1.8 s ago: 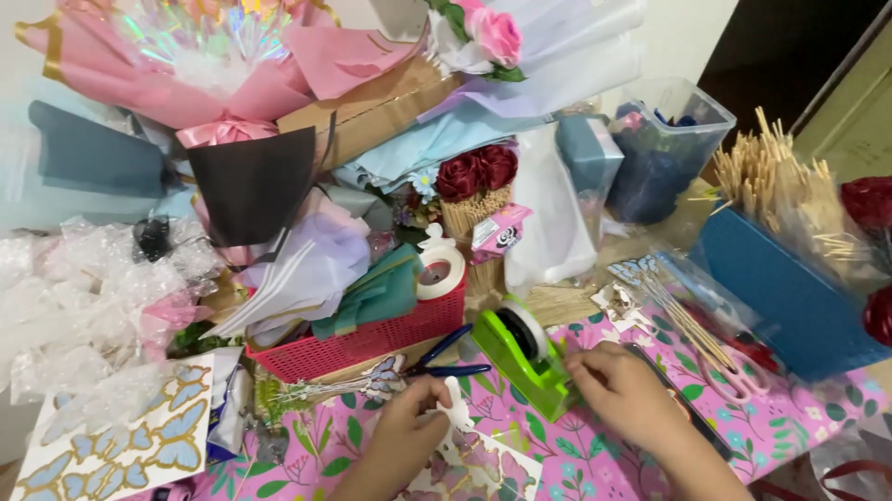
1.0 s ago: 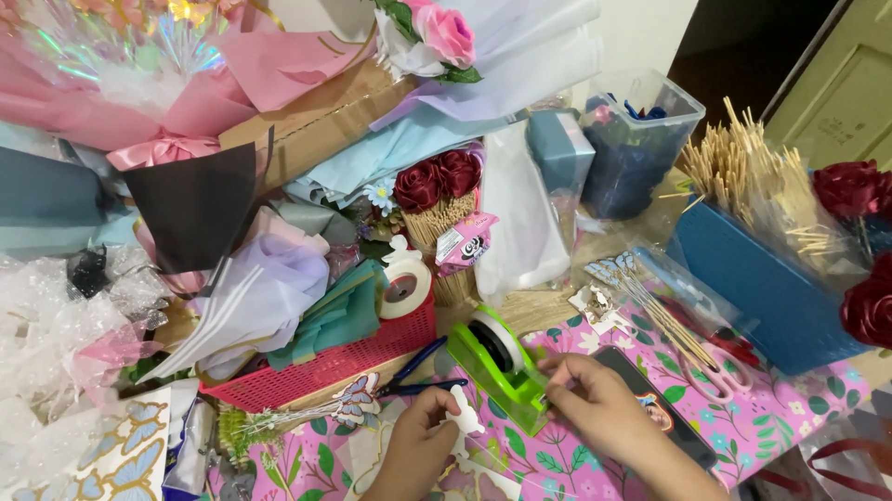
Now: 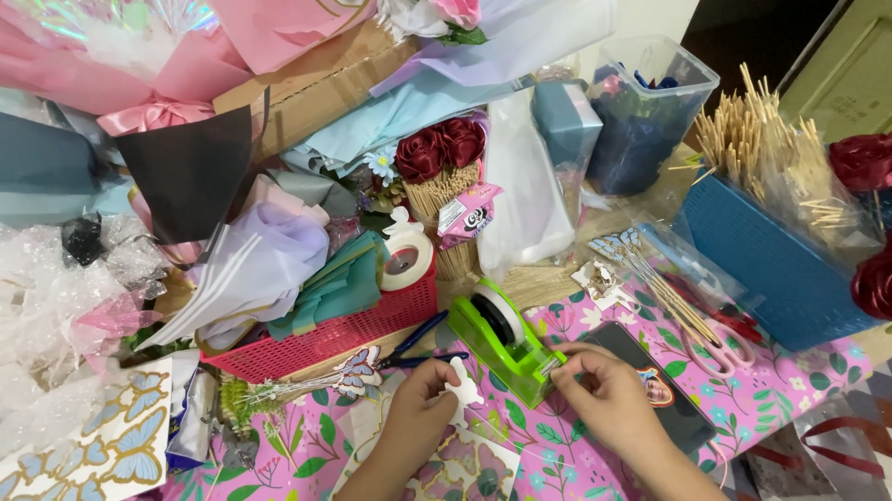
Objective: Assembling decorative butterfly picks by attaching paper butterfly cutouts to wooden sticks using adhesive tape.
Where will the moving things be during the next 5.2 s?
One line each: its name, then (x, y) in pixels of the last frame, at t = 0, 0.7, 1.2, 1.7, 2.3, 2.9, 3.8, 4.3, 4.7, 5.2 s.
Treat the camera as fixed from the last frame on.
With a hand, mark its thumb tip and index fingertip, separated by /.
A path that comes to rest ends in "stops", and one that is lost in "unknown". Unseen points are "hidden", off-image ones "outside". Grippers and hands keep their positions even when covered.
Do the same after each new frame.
paper butterfly cutout on a thin stem: (464, 384) (455, 384) (403, 364) (397, 341) (396, 350) (414, 350) (417, 345) (410, 347) (406, 355) (411, 364)
small strip of clear tape: (555, 363) (569, 349) hidden hidden hidden hidden hidden hidden hidden hidden
left hand: (448, 400)/(455, 391) (441, 394)/(443, 373) (396, 381)/(388, 338) (383, 358)/(387, 340) (383, 364)/(396, 351) (396, 361)/(389, 343) (402, 366)/(411, 355) (393, 363)/(403, 354) (392, 365)/(403, 347) (399, 370)/(394, 375)
right hand: (557, 371)/(557, 386) (578, 371)/(575, 378) (418, 387)/(424, 359) (412, 354)/(431, 325) (434, 346)/(448, 314) (427, 352)/(440, 325) (429, 344)/(445, 323) (437, 329)/(430, 333) (427, 343)/(423, 344) (420, 340)/(412, 347)

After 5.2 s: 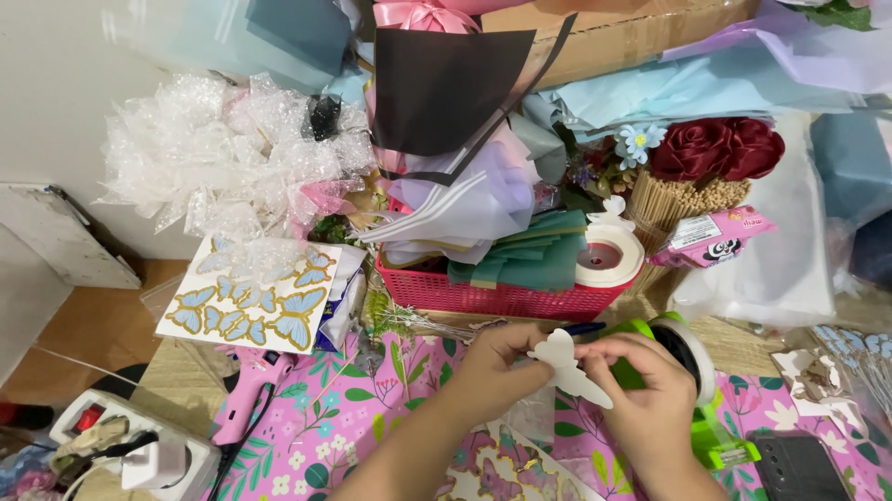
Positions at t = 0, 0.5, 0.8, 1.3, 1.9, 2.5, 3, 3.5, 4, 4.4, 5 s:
paper butterfly cutout on a thin stem: (569, 367) (563, 353) (547, 323) (562, 340) (563, 340) (565, 343) (565, 343) (565, 342) (574, 345) (579, 348) (588, 345)
left hand: (550, 366)/(546, 369) (547, 363)/(539, 361) (528, 333)/(523, 339) (547, 359)/(538, 366) (549, 360)/(539, 368) (552, 363)/(544, 368) (553, 363)/(544, 369) (557, 364)/(549, 369) (558, 362)/(552, 368) (567, 364)/(556, 377) (560, 368)/(555, 377)
right hand: (589, 349)/(578, 352) (583, 351)/(590, 363) (608, 344)/(607, 351) (573, 358)/(571, 352) (575, 354)/(574, 355) (574, 356)/(572, 357) (576, 355)/(574, 358) (575, 354)/(573, 357) (575, 357)/(585, 344) (574, 358)/(571, 358) (586, 348)/(585, 366)

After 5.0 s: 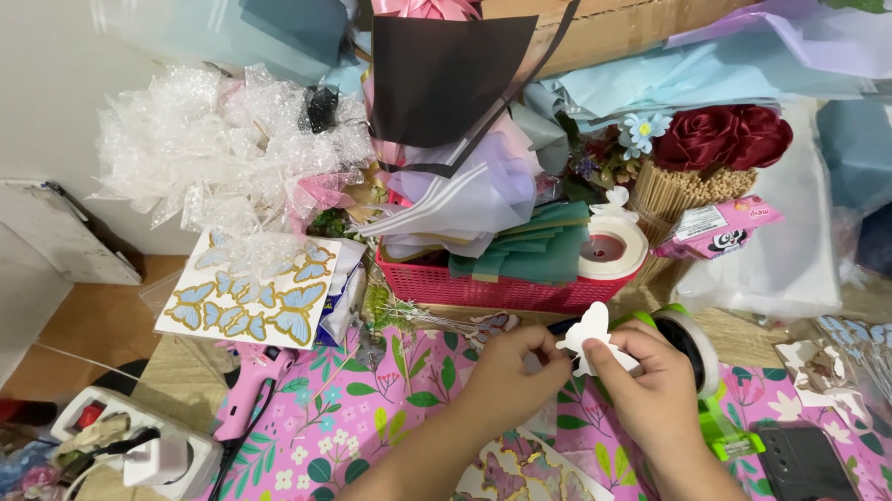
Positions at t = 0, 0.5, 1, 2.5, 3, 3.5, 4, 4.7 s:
paper butterfly cutout on a thin stem: (592, 338) (589, 342) (628, 332) (631, 329) (636, 328) (626, 328) (617, 329) (610, 327)
left hand: (563, 361)/(559, 371) (562, 369)/(549, 374) (565, 366)/(554, 378) (527, 402)/(536, 392) (517, 411)/(544, 381) (514, 395)/(533, 381) (521, 371)/(521, 379) (529, 372)/(519, 383)
right hand: (590, 341)/(589, 360) (587, 346)/(583, 358) (627, 331)/(625, 356) (629, 329)/(625, 345) (632, 327)/(627, 343) (625, 329)/(622, 349) (617, 331)/(615, 348) (624, 333)/(621, 361)

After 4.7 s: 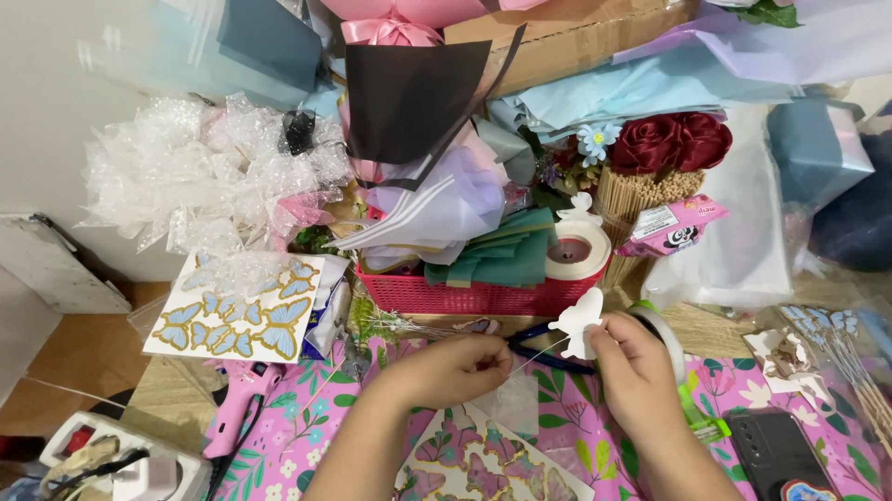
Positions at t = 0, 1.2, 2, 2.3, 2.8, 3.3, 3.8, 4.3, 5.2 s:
paper butterfly cutout on a thin stem: (578, 324) (578, 328) (575, 332) (574, 337) (558, 350) (563, 351) (563, 351) (564, 350) (616, 320)
left hand: (504, 371)/(496, 383) (500, 379)/(499, 389) (497, 388)/(498, 398) (497, 393)/(498, 399) (539, 387)/(538, 401) (546, 387)/(547, 413) (548, 390)/(549, 413) (549, 380)/(546, 410) (482, 320)/(473, 309)
right hand: (593, 329)/(592, 356) (578, 338)/(573, 347) (575, 341)/(568, 350) (573, 342)/(575, 358) (557, 354)/(553, 366) (562, 355)/(562, 371) (561, 355)/(563, 372) (563, 354)/(563, 369) (617, 327)/(605, 334)

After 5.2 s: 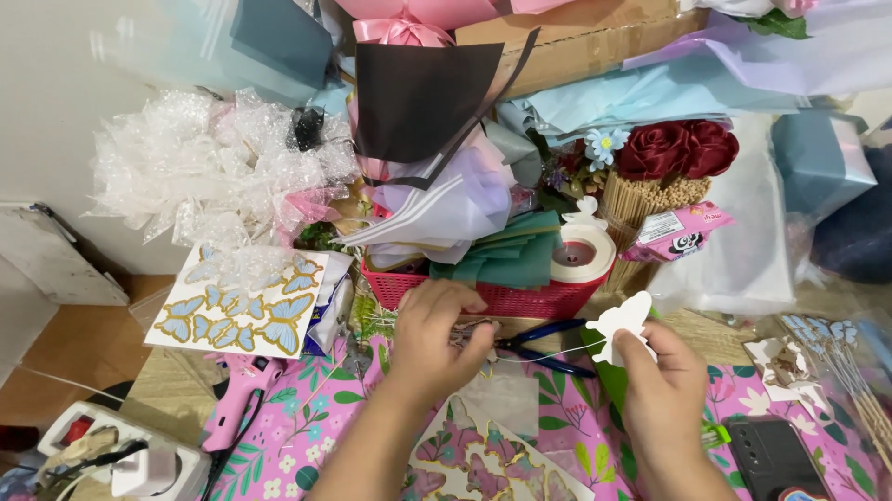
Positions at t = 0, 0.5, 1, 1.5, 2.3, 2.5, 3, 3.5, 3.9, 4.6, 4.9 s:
paper butterfly cutout on a thin stem: (622, 327) (632, 327) (635, 327) (644, 323) (635, 327) (624, 328) (609, 332) (609, 332) (590, 334) (495, 358) (494, 341)
left hand: (489, 323)/(480, 311) (530, 345)/(511, 347) (528, 344)/(507, 352) (527, 346)/(516, 353) (489, 356)/(512, 353) (499, 361)/(504, 357) (480, 378)/(483, 383) (467, 382)/(475, 390) (455, 364)/(458, 363) (404, 326)/(401, 333) (405, 317)/(389, 319)
right hand: (623, 334)/(611, 341) (631, 336)/(620, 351) (634, 335)/(624, 352) (644, 331)/(632, 325) (634, 333)/(626, 340) (625, 336)/(619, 347) (611, 341)/(605, 353) (612, 340)/(606, 354) (589, 343)/(583, 342) (525, 363)/(500, 348) (526, 365)/(512, 338)

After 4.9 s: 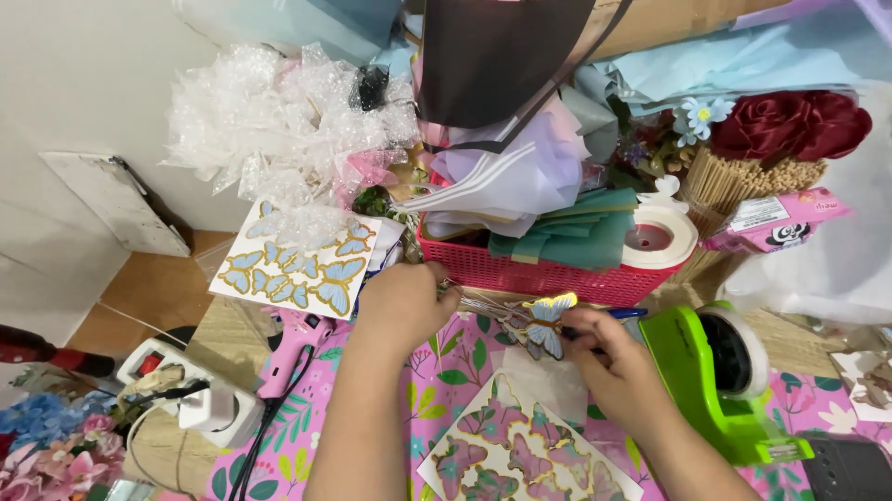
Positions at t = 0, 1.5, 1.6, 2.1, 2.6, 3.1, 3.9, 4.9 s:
paper butterfly cutout on a thin stem: (546, 323) (559, 345) stops
white card sheet with butterfly-shaped holes: (519, 448) (545, 418) (556, 408) (666, 318) (638, 308) (646, 353) (646, 360) (619, 370)
left hand: (455, 290)/(438, 290) (543, 323)/(521, 333) (544, 319)/(551, 350) (556, 337)/(564, 292) (552, 309)/(543, 259) (610, 368)/(618, 352) (543, 325)/(570, 334) (622, 410)/(629, 334)
right hand: (578, 351)/(565, 321) (581, 366)/(589, 387) (601, 353)/(613, 377) (763, 340)/(750, 357) (713, 345)/(739, 319) (678, 353)/(674, 322) (683, 339)/(684, 335) (631, 346)/(632, 328)

